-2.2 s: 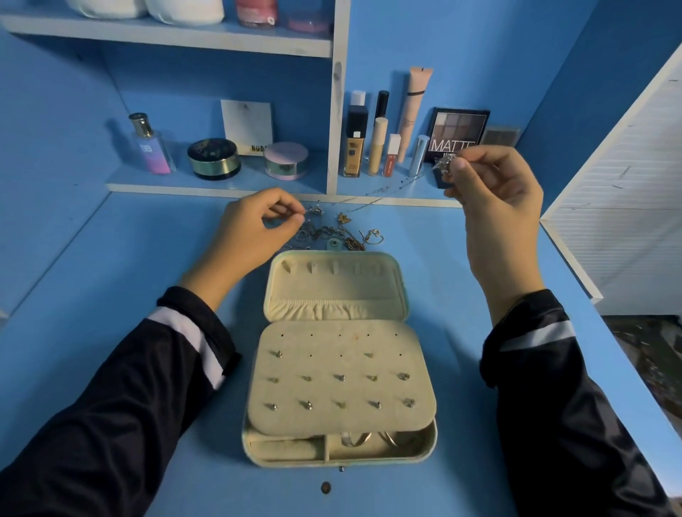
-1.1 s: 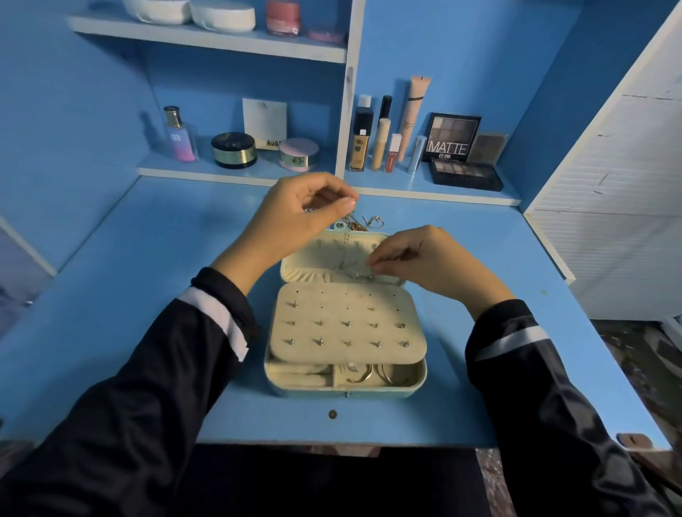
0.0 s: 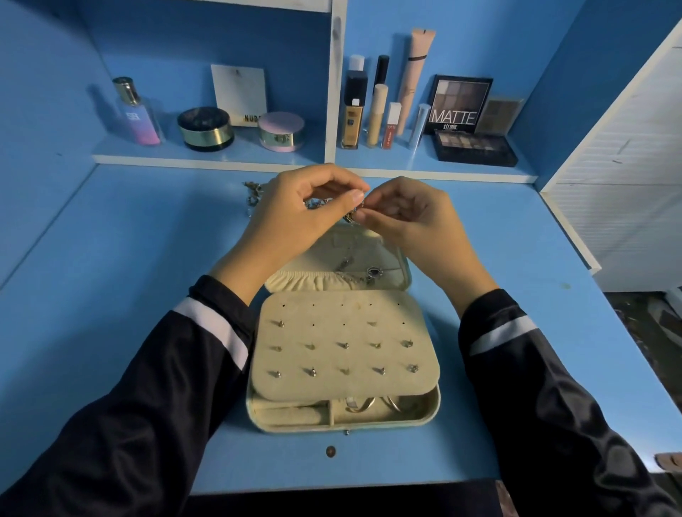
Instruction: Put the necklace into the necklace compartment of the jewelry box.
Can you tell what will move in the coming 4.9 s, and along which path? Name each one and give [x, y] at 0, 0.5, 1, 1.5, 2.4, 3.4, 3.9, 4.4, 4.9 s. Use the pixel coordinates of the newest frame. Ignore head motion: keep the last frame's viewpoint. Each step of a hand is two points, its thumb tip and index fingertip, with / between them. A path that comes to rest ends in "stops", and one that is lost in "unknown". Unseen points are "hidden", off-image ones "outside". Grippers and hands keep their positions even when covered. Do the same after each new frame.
silver necklace with dark pendant: [348, 259] [350, 259] [351, 258] [363, 255] [364, 258] stops
left hand: [358, 194]/[364, 187] [357, 198]/[364, 190] [357, 202]/[362, 193] [356, 228]/[368, 223] [368, 232]/[375, 227] [373, 230]/[380, 232] [376, 234]/[384, 232] [374, 233]/[383, 235] [363, 236]/[377, 242]
right hand: [357, 218]/[367, 211] [361, 218]/[371, 208] [367, 215]/[372, 212] [399, 233]/[385, 232] [405, 231]/[393, 235] [406, 225]/[396, 228] [408, 226]/[392, 226] [404, 228]/[393, 235] [405, 233]/[388, 241]

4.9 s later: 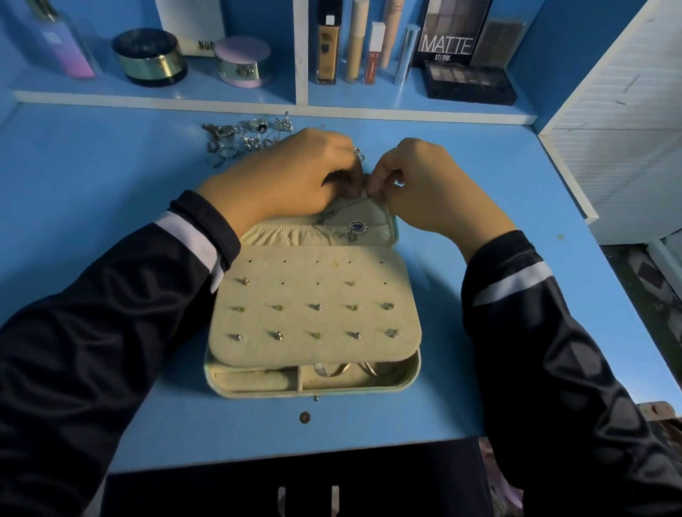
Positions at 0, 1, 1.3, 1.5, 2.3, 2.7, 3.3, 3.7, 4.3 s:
silver necklace with dark pendant: [343, 214] [348, 219] [352, 202] [357, 191] [350, 157] [356, 163] [350, 199] [350, 211] [344, 215]
left hand: [340, 185]/[356, 192] [330, 208]/[338, 199] [333, 198]/[346, 187] [347, 198]/[355, 176] [307, 187]/[306, 182] [316, 200]/[319, 190] [323, 206]/[337, 193] [332, 214]/[344, 194] [320, 203]/[327, 201]
right hand: [388, 181]/[369, 191] [357, 232]/[355, 223] [369, 177]/[375, 169] [368, 158]/[373, 151] [394, 131]/[403, 121] [397, 129]/[406, 121] [376, 168]/[374, 156] [364, 205]/[353, 199] [366, 213]/[356, 209]

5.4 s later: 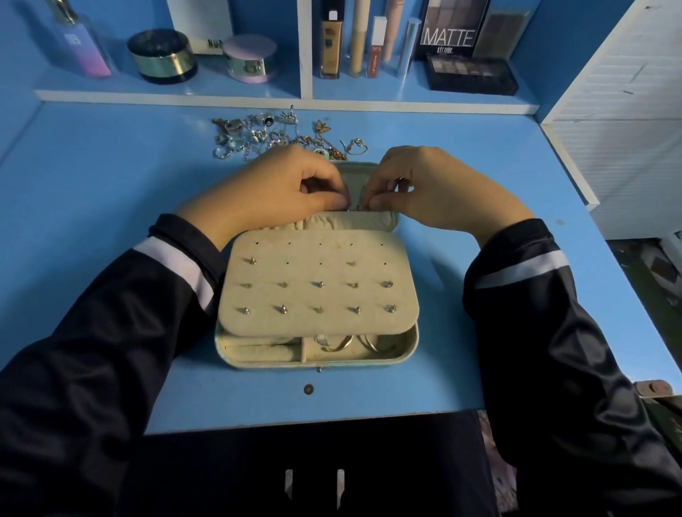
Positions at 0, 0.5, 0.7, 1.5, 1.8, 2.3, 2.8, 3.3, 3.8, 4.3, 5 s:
gold chain necklace: [338, 153] [338, 153] [338, 153] [338, 153] [338, 153] [338, 153] [343, 144] [344, 144] [343, 144] [333, 123] [329, 78]
left hand: [346, 201]/[351, 202] [344, 204]/[344, 207] [346, 207]/[347, 210] [345, 205]/[344, 209] [344, 204]/[348, 203] [329, 151]/[339, 148] [323, 152]/[331, 153] [323, 153]/[331, 154] [323, 155]/[332, 152] [331, 133]/[333, 113] [315, 125]/[314, 123]
right hand: [373, 201]/[362, 202] [370, 203]/[360, 205] [372, 205]/[360, 208] [366, 204]/[355, 209] [368, 199]/[358, 194] [381, 138]/[373, 131] [370, 142]/[360, 140] [371, 145]/[368, 140] [372, 144]/[371, 140] [349, 112]/[352, 106] [366, 75]/[368, 75]

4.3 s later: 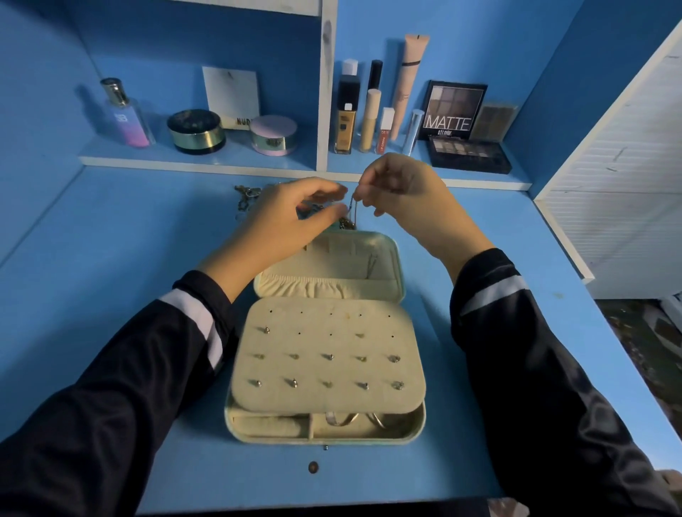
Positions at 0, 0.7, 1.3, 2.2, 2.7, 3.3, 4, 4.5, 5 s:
gold chain necklace: [351, 214] [350, 180] [350, 176] [340, 256] [341, 252] [334, 236] [339, 244] [333, 247] [335, 250]
left hand: [344, 208]/[346, 190] [330, 200]/[329, 198] [303, 197]/[305, 190] [306, 224]/[314, 217] [317, 214]/[323, 206] [309, 205]/[314, 196] [333, 240]/[335, 228] [317, 226]/[320, 219] [312, 238]/[319, 235]
right hand: [361, 191]/[364, 187] [378, 164]/[380, 165] [408, 160]/[410, 159] [359, 248]/[361, 241] [333, 242]/[337, 229] [330, 224]/[337, 220] [341, 221]/[339, 214] [344, 231]/[342, 228] [356, 243]/[345, 241]

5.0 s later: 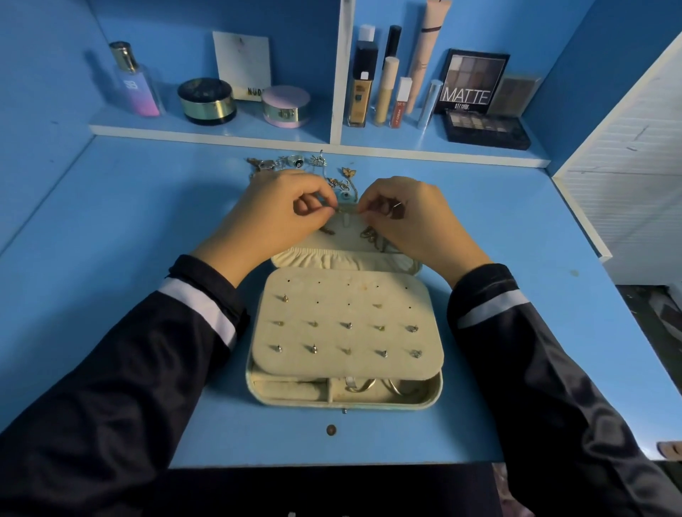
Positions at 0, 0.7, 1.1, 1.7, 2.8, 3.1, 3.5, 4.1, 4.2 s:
gold chain necklace: [354, 220] [351, 220] [350, 219] [352, 224] [358, 228] [350, 227] [347, 227] [349, 233] [349, 232]
left hand: [327, 210]/[335, 207] [333, 210]/[338, 204] [334, 209]/[339, 206] [338, 210]/[343, 201] [332, 218]/[337, 217] [328, 217]/[339, 207] [321, 229]/[328, 221] [330, 237]/[334, 229] [330, 238]/[334, 232]
right hand: [372, 216]/[360, 214] [376, 212]/[360, 212] [376, 213]/[357, 214] [378, 211]/[357, 212] [379, 220]/[356, 223] [382, 215]/[369, 213] [372, 239]/[373, 233] [380, 229]/[374, 225] [377, 233]/[372, 231]

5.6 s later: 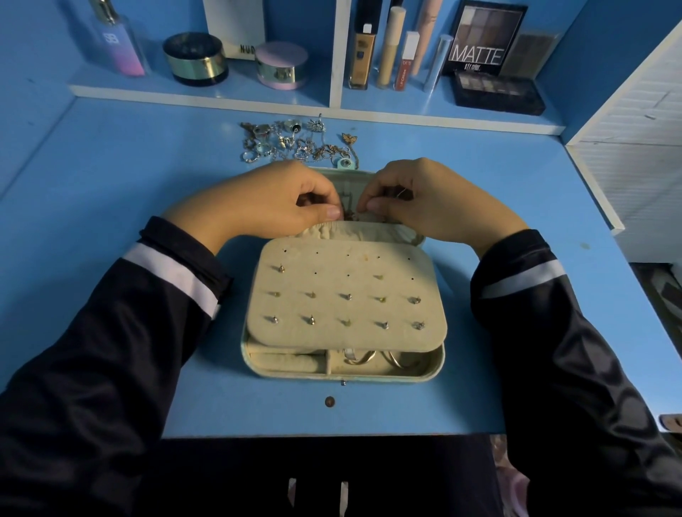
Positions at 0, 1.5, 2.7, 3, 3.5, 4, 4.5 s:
left hand: [338, 212]/[339, 221] [337, 208]/[339, 215] [337, 210]/[336, 218] [338, 216]/[338, 220] [327, 167]/[335, 165] [322, 118]/[329, 107] [321, 127]/[329, 117]
right hand: [371, 203]/[360, 208] [367, 213]/[358, 218] [365, 210]/[359, 215] [362, 211]/[354, 215] [379, 162]/[369, 159] [361, 134]/[353, 121] [357, 144]/[352, 136]

